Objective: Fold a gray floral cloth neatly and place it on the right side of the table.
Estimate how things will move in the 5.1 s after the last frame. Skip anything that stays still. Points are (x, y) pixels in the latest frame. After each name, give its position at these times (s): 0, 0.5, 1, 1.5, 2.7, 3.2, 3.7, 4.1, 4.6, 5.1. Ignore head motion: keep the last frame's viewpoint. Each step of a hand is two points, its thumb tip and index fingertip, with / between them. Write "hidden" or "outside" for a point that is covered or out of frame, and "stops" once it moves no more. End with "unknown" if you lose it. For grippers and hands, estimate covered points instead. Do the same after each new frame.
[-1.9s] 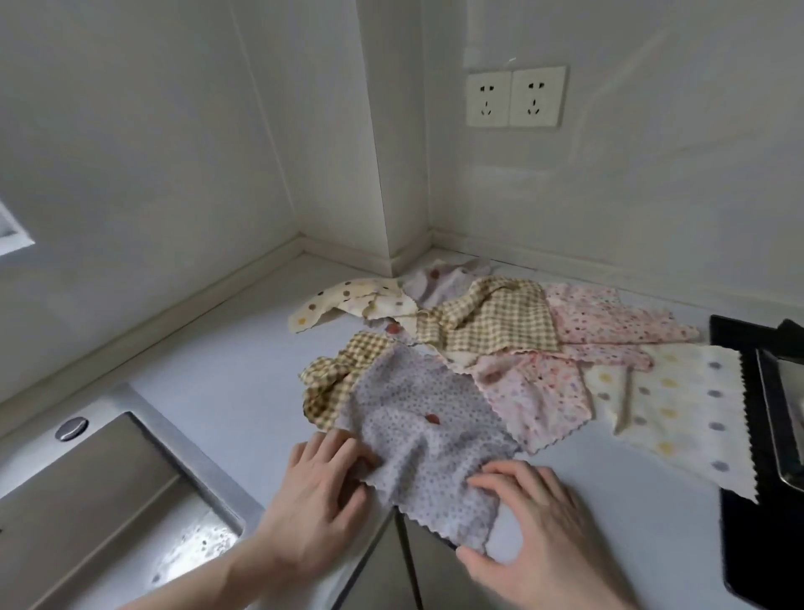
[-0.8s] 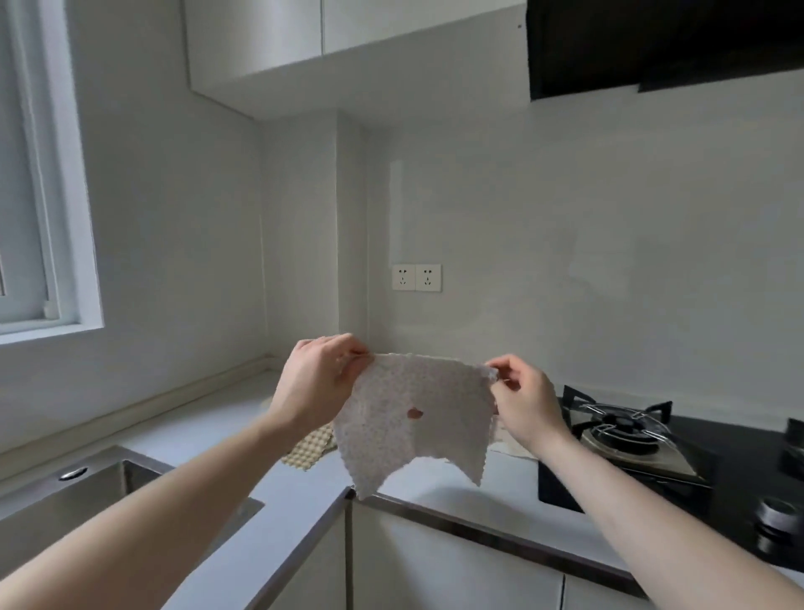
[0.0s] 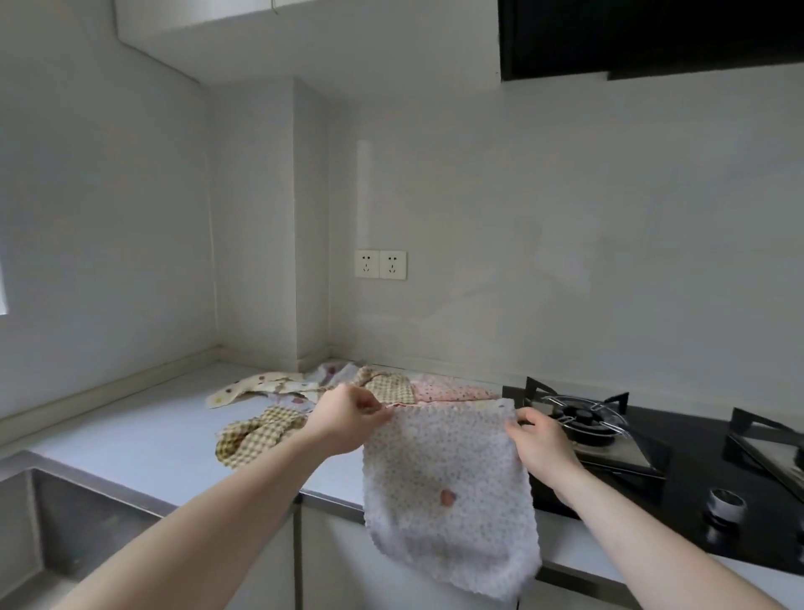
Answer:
gray floral cloth: (447, 491) (440, 472) (437, 475) (437, 492) (451, 490) (435, 481) (418, 485) (414, 487) (408, 482) (411, 472)
left hand: (392, 408)/(377, 423) (389, 385)/(379, 409) (383, 420)/(384, 421) (383, 500)/(375, 499) (379, 457)/(371, 466) (373, 457)/(376, 466) (377, 448)/(373, 465) (392, 464)/(378, 466) (374, 462)/(377, 454) (385, 454)/(389, 451)
right hand: (504, 420)/(501, 424) (502, 405)/(492, 405) (509, 434)/(499, 435) (521, 510)/(513, 516) (495, 472)/(502, 473) (451, 441)/(454, 422) (426, 445)/(430, 436) (435, 450)/(446, 445) (427, 467)/(431, 443) (443, 466)/(431, 456)

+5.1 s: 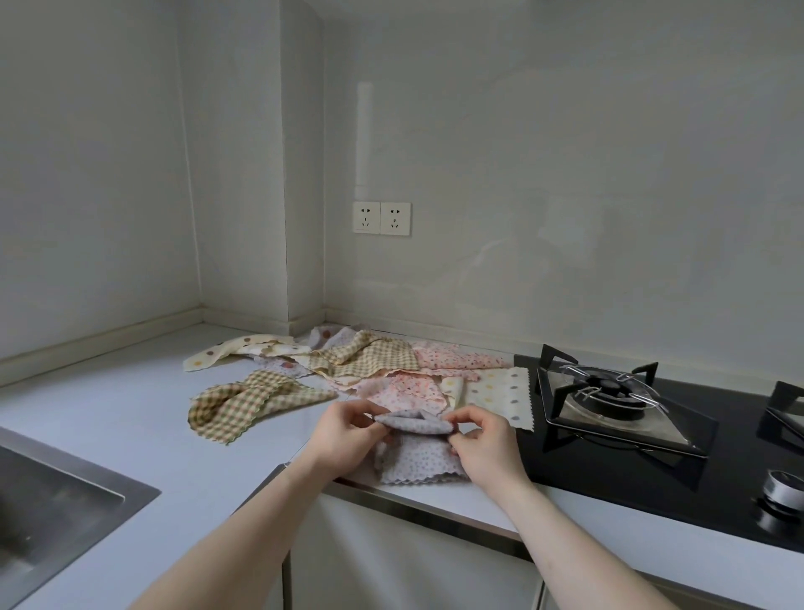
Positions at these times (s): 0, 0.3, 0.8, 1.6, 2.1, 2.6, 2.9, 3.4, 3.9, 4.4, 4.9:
gray floral cloth: (416, 445) (415, 434) (420, 437) (414, 437) (415, 436) (435, 355) (544, 275) outside outside outside outside
left hand: (386, 425)/(391, 421) (387, 427)/(392, 420) (389, 444)/(393, 447) (409, 433)/(382, 417) (402, 437)/(390, 413) (398, 350)/(379, 345) (494, 259)/(465, 269) outside outside outside outside
right hand: (454, 440)/(441, 429) (444, 430)/(444, 426) (466, 446)/(452, 443) (436, 437)/(437, 417) (436, 451)/(436, 430) (472, 370)/(475, 374) (594, 285)/(592, 295) outside outside outside outside

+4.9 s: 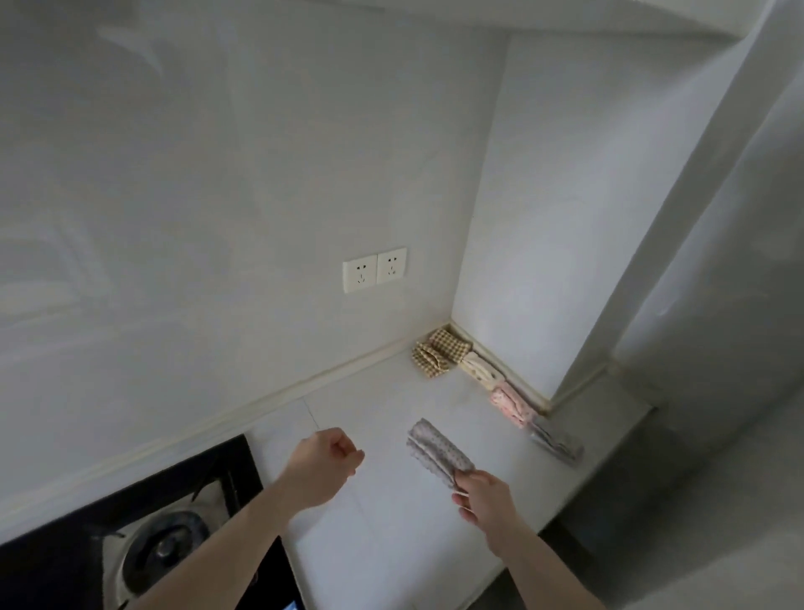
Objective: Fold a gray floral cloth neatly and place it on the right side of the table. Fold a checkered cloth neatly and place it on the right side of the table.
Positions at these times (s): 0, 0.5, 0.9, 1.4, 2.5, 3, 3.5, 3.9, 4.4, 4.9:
gray floral cloth: (438, 453) (469, 419) (463, 382) hidden hidden hidden hidden hidden hidden hidden
left hand: (359, 455)/(352, 465) (380, 435)/(379, 438) (368, 433)/(367, 436) (366, 438)/(366, 441) unknown
right hand: (457, 485)/(453, 489) (482, 436)/(482, 439) (472, 399)/(470, 400) unknown

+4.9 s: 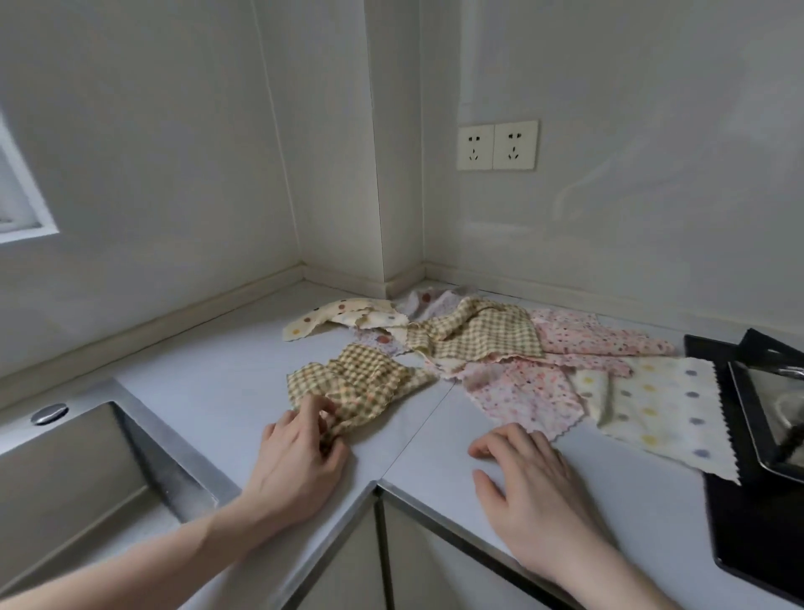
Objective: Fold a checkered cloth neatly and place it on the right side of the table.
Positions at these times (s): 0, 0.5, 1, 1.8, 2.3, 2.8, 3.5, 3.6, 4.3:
yellow-brown checkered cloth: (352, 387) (345, 404) (400, 482) (576, 571) (591, 492) (599, 498) (598, 502) (601, 501) (625, 499)
left hand: (338, 435)/(332, 415) (323, 448)/(336, 420) (375, 449)/(391, 429) (499, 457)/(473, 473) (528, 365)/(514, 394) (502, 436)/(510, 433) (508, 481)/(507, 453) (514, 487)/(514, 450) (524, 460)/(519, 444)
right hand: (480, 473)/(468, 456) (521, 607)/(508, 563) outside/(516, 539) (707, 515)/(699, 489) (713, 411)/(717, 410) (742, 515)/(731, 522) (750, 554)/(752, 517) (746, 546)/(762, 507) (761, 517)/(759, 518)

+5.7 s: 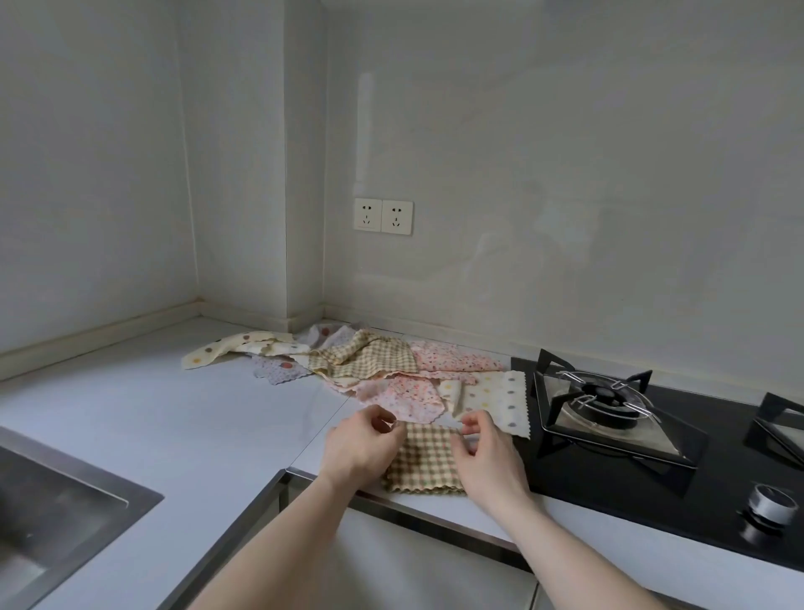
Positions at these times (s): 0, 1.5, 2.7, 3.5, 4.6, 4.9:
yellow-brown checkered cloth: (425, 459) (424, 444) (430, 451) (537, 348) outside outside
left hand: (402, 424)/(396, 423) (393, 439)/(406, 432) (411, 435)/(403, 436) (517, 300)/(483, 311) outside outside
right hand: (450, 432)/(460, 420) (456, 449)/(453, 441) (447, 450)/(458, 434) (592, 377)/(597, 395) unknown

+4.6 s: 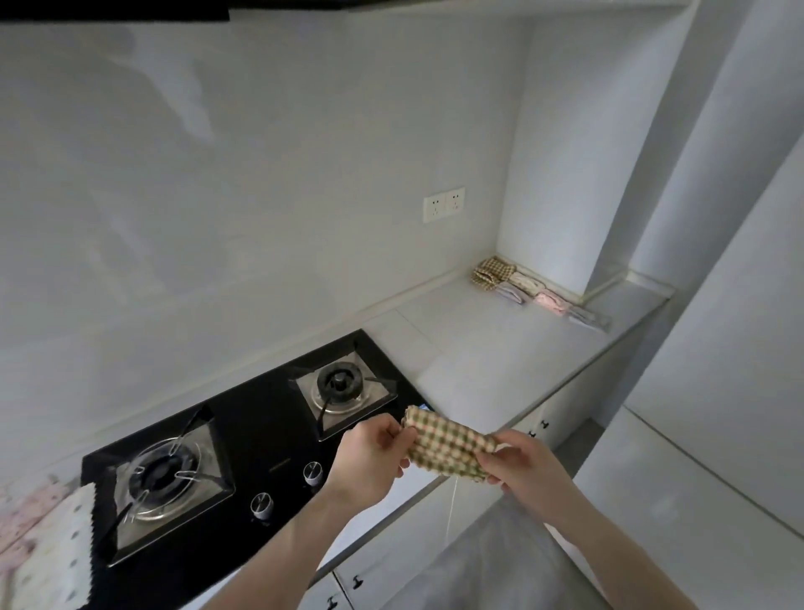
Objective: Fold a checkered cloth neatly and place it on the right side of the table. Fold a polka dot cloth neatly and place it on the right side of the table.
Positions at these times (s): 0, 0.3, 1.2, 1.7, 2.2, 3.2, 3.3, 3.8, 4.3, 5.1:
yellow-brown checkered cloth: (446, 445) (472, 389) (524, 309) (543, 310) (541, 301) hidden hidden hidden hidden hidden
left hand: (410, 427)/(406, 446) (438, 376)/(434, 391) (466, 309)/(465, 309) (475, 311)/(475, 310) (471, 315)/(471, 315) (324, 528)/(315, 517) (299, 560)/(290, 548) outside outside outside
right hand: (479, 457)/(479, 455) (499, 410)/(498, 408) (540, 322)/(538, 323) (556, 325)/(552, 326) (553, 310)/(561, 306) (361, 457)/(340, 447) (344, 478)/(321, 467) outside outside outside

